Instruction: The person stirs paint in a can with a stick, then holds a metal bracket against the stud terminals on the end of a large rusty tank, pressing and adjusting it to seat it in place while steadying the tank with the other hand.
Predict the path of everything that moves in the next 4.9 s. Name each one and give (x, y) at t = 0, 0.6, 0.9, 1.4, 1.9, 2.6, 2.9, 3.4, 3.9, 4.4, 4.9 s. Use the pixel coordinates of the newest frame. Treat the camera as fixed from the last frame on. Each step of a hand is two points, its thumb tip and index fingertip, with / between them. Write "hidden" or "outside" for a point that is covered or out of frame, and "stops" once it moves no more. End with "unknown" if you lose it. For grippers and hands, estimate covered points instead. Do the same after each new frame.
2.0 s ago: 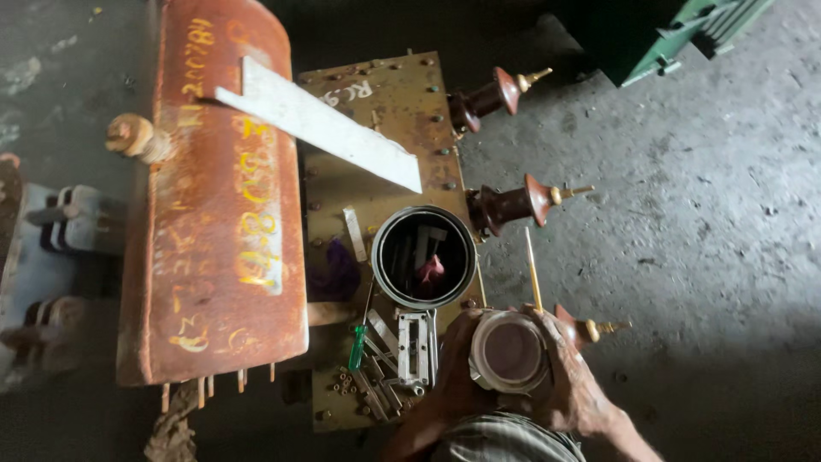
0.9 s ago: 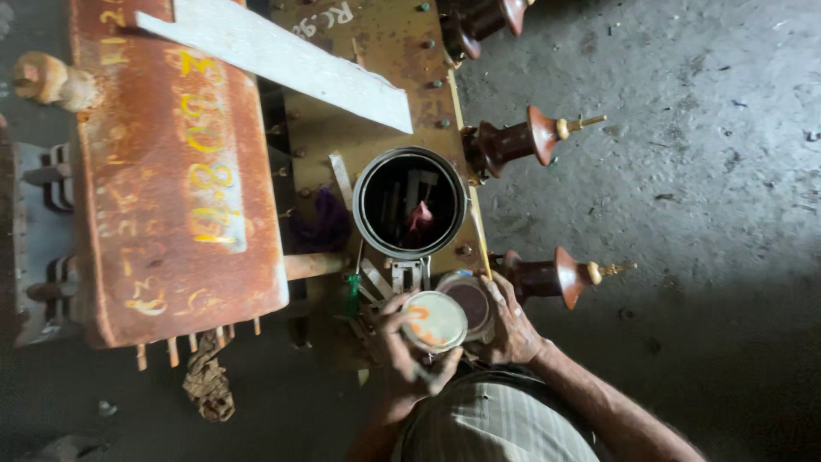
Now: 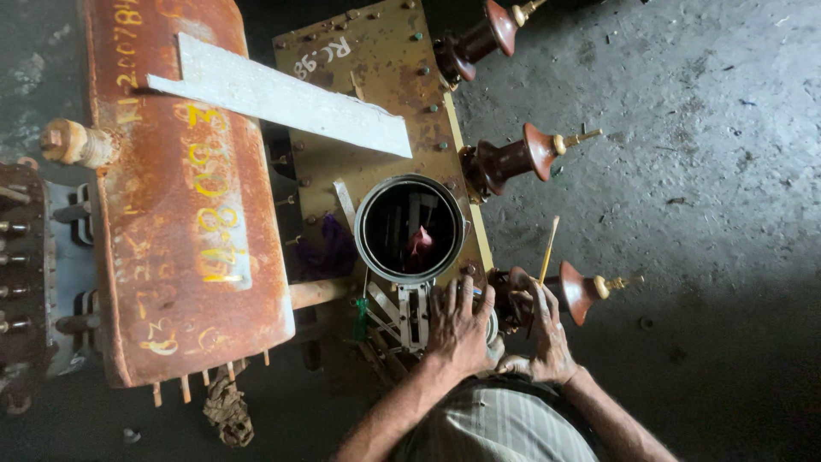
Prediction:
round paint can lid: (485, 326) (479, 321) (470, 318) stops
thin yellow paintbrush: (548, 254) (509, 260) (487, 257) (487, 244) (473, 301) (438, 338) stops
rectangular gauge glass strip: (384, 303) (384, 303) (384, 303) (384, 303) (384, 303) (384, 303) (384, 303) (384, 303) (352, 348) (315, 401) outside
left hand: (499, 345)/(489, 283) (497, 339)/(468, 279) (450, 352)/(427, 324) (372, 423)/(362, 418) (400, 448)/(389, 438) (325, 428)/(326, 406) (322, 428)/(324, 409) (346, 399)/(342, 381) (331, 427)/(329, 410) (231, 440)/(233, 424) outside/(221, 445)
right hand: (493, 370)/(531, 271) (485, 375)/(500, 279) (453, 358)/(480, 277) (453, 341)/(472, 275) (484, 361)/(480, 325) (448, 377)/(448, 362) (436, 424)/(445, 410) (423, 442)/(437, 420) (353, 336)/(358, 298) (330, 332)/(344, 300) outside/(276, 429)

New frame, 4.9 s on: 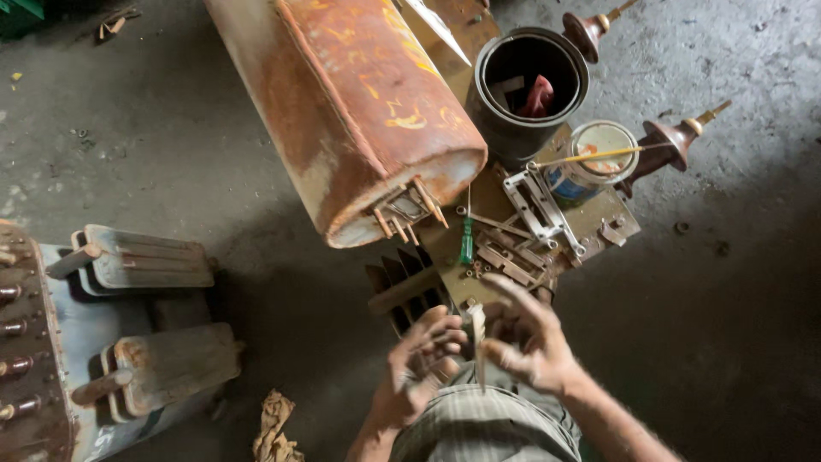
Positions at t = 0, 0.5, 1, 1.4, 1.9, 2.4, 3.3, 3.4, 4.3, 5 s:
rectangular gauge glass strip: (478, 341) (467, 383) (479, 380) (468, 375) (396, 369) (466, 379) (480, 396) (487, 398) (477, 399) (420, 377)
curled scrap of white protective film: hidden hidden hidden (448, 384) (593, 371) (630, 229) stops
strip of white protective film: hidden hidden hidden hidden (399, 365) (463, 373) (485, 396) (494, 400) (488, 393) (634, 374)
left hand: (451, 363)/(441, 308) (469, 399)/(466, 360) (465, 382)/(482, 358) (461, 384)/(458, 366) (390, 388)/(375, 346) (463, 395)/(456, 348) (485, 410)/(493, 374) (495, 404)/(497, 370) (484, 400)/(486, 377) (400, 401)/(400, 359)
right hand: (482, 348)/(491, 275) (488, 403)/(498, 333) (499, 383)/(496, 333) (498, 365)/(509, 322) (619, 364)/(620, 329) (502, 434)/(515, 352) (522, 410)/(515, 396) (510, 415)/(501, 395) (502, 395)/(508, 397) (644, 390)/(682, 347)

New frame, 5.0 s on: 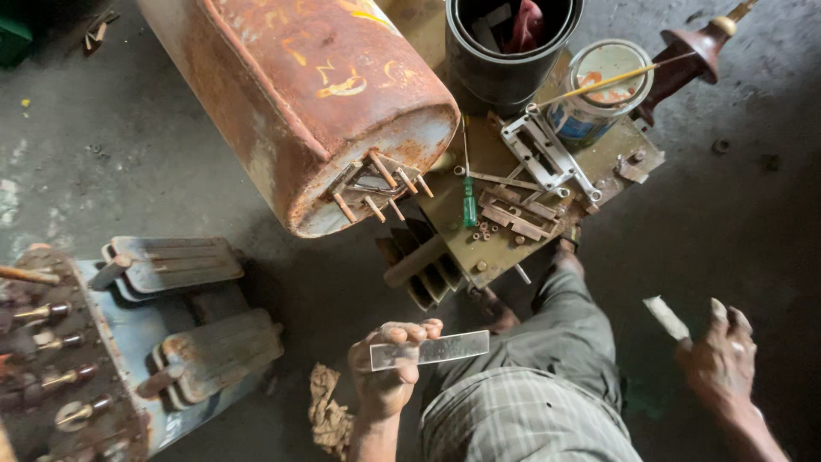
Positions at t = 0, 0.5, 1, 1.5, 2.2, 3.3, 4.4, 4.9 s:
rectangular gauge glass strip: (430, 350) (462, 312) (467, 310) (401, 355) (384, 209) (367, 189) (357, 190) (353, 191)
strip of white protective film: (667, 318) (758, 206) stops
left hand: (407, 380)/(402, 338) (440, 335)/(431, 296) (481, 353)/(478, 335) (404, 383)/(397, 337) (340, 258)/(309, 210) (339, 193)/(326, 178) (332, 200)/(329, 187) (331, 202)/(326, 192)
right hand: (680, 333)/(721, 284) (599, 309)/(601, 292) (509, 339)/(502, 330) (436, 361)/(451, 324) (410, 237)/(432, 219) (391, 214)/(413, 197) (390, 204)/(423, 172) (398, 204)/(435, 168)

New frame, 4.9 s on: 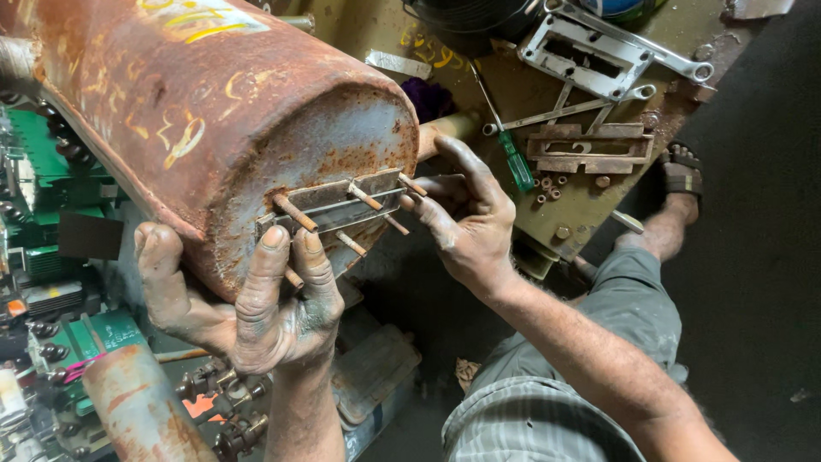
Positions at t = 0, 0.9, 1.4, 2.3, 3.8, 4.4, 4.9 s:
rectangular gauge glass strip: (344, 216) (341, 217) (330, 213) (342, 201) (322, 207) (316, 211) (335, 203)
left hand: (309, 246)/(288, 241) (301, 242)/(288, 245) (312, 254)/(280, 232) (313, 212)/(138, 267) (332, 200)/(177, 225) (331, 203)/(182, 229) (339, 221)/(193, 238)
right hand: (416, 202)/(445, 140) (403, 207)/(410, 181) (402, 201)/(401, 179) (410, 188)/(413, 165) (589, 168)/(588, 122) (629, 186)/(645, 96) (658, 166)/(679, 104)

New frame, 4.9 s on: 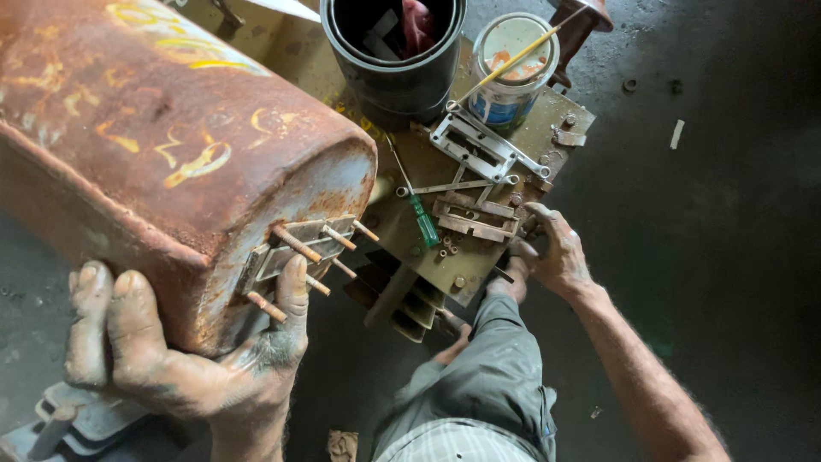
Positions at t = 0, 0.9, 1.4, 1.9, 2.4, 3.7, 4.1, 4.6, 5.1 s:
rectangular gauge glass strip: (301, 254) (297, 253) (302, 251) (302, 250) (305, 250) (278, 250) (273, 251) (277, 253) (281, 255)
brown rectangular gasket frame: (477, 218) (477, 216) (478, 217) (494, 207) (427, 282) (314, 301) (317, 297) (314, 301) (308, 295)
left hand: (296, 272)/(134, 285) (298, 261)/(128, 276) (304, 249)/(138, 268) (301, 243)/(131, 262) (303, 247)/(133, 264) (286, 256)/(132, 256) (285, 258)/(129, 263) (276, 278)/(110, 282) (281, 272)/(109, 274)
right hand: (513, 241)/(525, 200) (521, 241)/(508, 228) (526, 237)/(512, 229) (519, 217)/(509, 195) (460, 218)/(431, 189) (337, 266)/(283, 251) (349, 257)/(282, 255) (342, 287)/(300, 266) (323, 276)/(292, 240)

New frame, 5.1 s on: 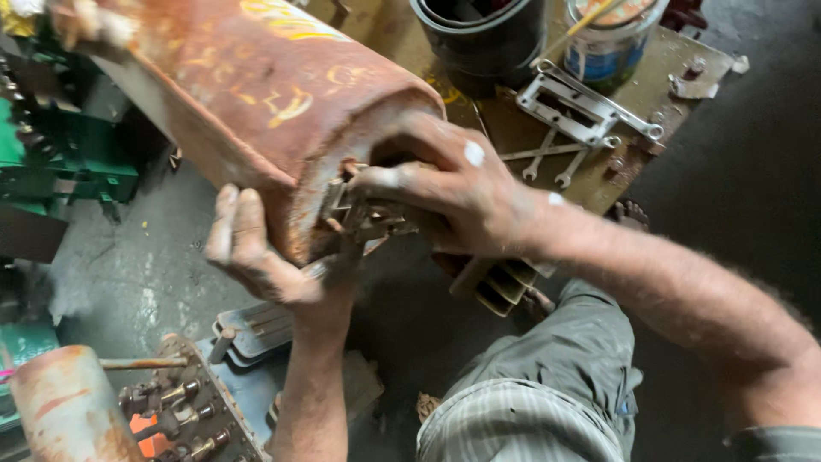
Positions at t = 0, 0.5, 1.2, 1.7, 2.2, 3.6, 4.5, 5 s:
rectangular gauge glass strip: (360, 195) (362, 198) (376, 202) (369, 200) (370, 199) (377, 176) stops
brown rectangular gasket frame: (372, 222) (387, 210) (386, 199) (378, 203) (379, 203) (372, 190) (378, 190) (364, 194)
left hand: (359, 211)/(245, 198) (364, 208)/(248, 190) (358, 229)/(238, 193) (351, 221)/(241, 198) (343, 208)/(238, 196) (353, 211)/(295, 185) (372, 216)/(345, 156) (379, 232)/(399, 176)
right hand: (392, 215)/(359, 174) (387, 248)/(393, 189) (428, 222)/(466, 155) (413, 212)/(417, 180) (406, 214)/(421, 180) (403, 215)/(412, 179) stops

